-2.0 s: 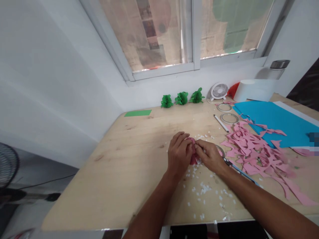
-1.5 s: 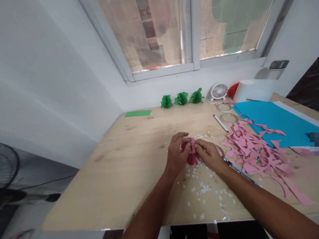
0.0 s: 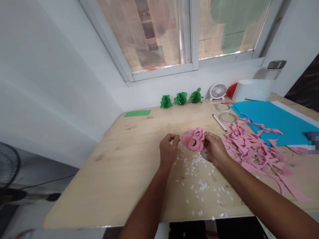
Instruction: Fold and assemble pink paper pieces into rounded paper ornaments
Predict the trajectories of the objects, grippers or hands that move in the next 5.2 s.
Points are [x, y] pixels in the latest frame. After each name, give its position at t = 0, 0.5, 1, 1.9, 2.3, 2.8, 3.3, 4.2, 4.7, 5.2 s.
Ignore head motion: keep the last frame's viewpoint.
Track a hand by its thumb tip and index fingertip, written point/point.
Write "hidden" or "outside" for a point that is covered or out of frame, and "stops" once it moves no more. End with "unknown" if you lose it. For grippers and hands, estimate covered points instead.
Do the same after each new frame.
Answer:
pink layered paper ornament: [194, 140] [196, 139] [192, 142] [191, 144] [189, 146] [190, 145] [189, 146] [192, 149] stops
left hand: [177, 137]/[179, 139] [177, 138]/[179, 137] [194, 146]/[186, 129] [187, 142]/[185, 137] [187, 142]/[185, 138] [189, 142]/[186, 137] [189, 144]/[184, 136] [192, 145]/[190, 139] [192, 144]/[190, 137] [191, 145]/[193, 139]
right hand: [202, 134]/[204, 139] [204, 133]/[206, 139] [196, 140]/[199, 148] [195, 142]/[195, 149] [194, 142]/[193, 148] [193, 144]/[191, 145] [193, 145]/[190, 144] [195, 143]/[193, 140] [196, 143]/[194, 140] [196, 143]/[192, 141]

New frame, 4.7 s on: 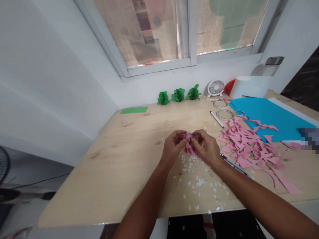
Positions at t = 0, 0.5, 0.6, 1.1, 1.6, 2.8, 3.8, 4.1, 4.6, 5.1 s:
pink layered paper ornament: [189, 144] [190, 145] [190, 144] [191, 145] [191, 143] [190, 141] [183, 138] [176, 136] [182, 141] [187, 137]
left hand: [189, 141]/[187, 134] [188, 141]/[190, 135] [188, 141]/[190, 135] [188, 142]/[191, 136] [188, 142]/[191, 135] [189, 142]/[191, 134] [175, 134]/[174, 128] [167, 131]/[166, 126] [176, 133]/[175, 128] [183, 134]/[178, 127]
right hand: [193, 140]/[191, 136] [193, 140]/[189, 138] [193, 140]/[189, 137] [193, 140]/[189, 138] [193, 139]/[190, 138] [194, 140]/[190, 139] [198, 137]/[196, 136] [193, 141]/[194, 143] [187, 141]/[186, 135] [192, 136]/[192, 132]

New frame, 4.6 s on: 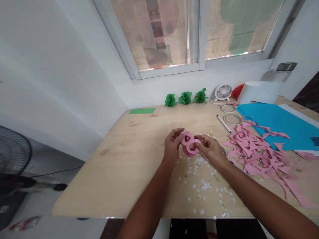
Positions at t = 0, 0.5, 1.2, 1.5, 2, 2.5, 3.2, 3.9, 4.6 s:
pink layered paper ornament: [189, 143] [194, 140] [192, 137] [190, 138] [188, 138] [191, 138] [193, 138] [183, 136] [186, 135]
left hand: [184, 135]/[183, 130] [191, 136]/[185, 129] [194, 140]/[192, 133] [193, 140]/[191, 136] [192, 141]/[188, 138] [196, 142]/[191, 139] [197, 142]/[192, 140] [184, 136]/[181, 131] [186, 136]/[185, 131]
right hand: [194, 144]/[193, 137] [199, 138]/[199, 134] [199, 139]/[197, 137] [197, 140]/[195, 140] [199, 142]/[196, 141] [198, 142]/[197, 142] [200, 142]/[198, 144] [200, 143]/[198, 148] [197, 147]/[191, 142]

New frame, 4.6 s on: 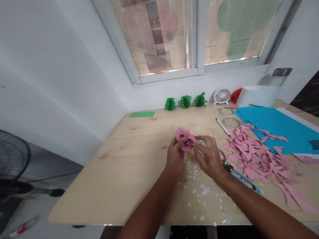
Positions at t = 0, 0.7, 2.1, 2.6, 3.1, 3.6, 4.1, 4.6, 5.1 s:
pink layered paper ornament: [185, 139] [188, 141] [191, 139] [194, 142] [195, 143] [196, 144] [196, 144] stops
left hand: [186, 140]/[184, 135] [189, 142]/[188, 135] [193, 143]/[189, 138] [202, 149]/[196, 139] [202, 150]/[197, 139] [199, 149]/[194, 138] [197, 147]/[194, 138] [197, 147]/[194, 138] [199, 149]/[197, 139]
right hand: [197, 151]/[190, 146] [197, 148]/[192, 147] [196, 149]/[193, 149] [199, 145]/[197, 144] [198, 144]/[197, 144] [200, 142]/[196, 142] [202, 141]/[197, 145] stops

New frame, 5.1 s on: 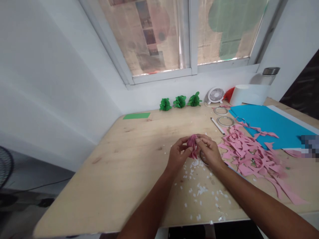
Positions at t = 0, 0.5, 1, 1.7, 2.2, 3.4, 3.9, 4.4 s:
pink layered paper ornament: [193, 145] [195, 144] [193, 146] [191, 152] stops
left hand: [194, 149]/[192, 139] [197, 151]/[195, 138] [190, 146]/[188, 137] [191, 145]/[189, 142] [189, 143]/[187, 142] [192, 148]/[189, 144] stops
right hand: [197, 140]/[193, 143] [195, 141]/[194, 144] [199, 138]/[197, 136] [193, 145]/[192, 142] [195, 143]/[194, 144] stops

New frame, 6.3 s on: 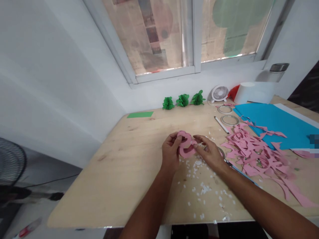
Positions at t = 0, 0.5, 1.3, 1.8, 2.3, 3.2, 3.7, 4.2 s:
left hand: [182, 136]/[181, 134] [191, 142]/[186, 132] [191, 143]/[183, 136] [192, 144]/[182, 136] [194, 146]/[185, 137] stops
right hand: [195, 145]/[193, 139] [196, 143]/[197, 144] [195, 144]/[198, 148] stops

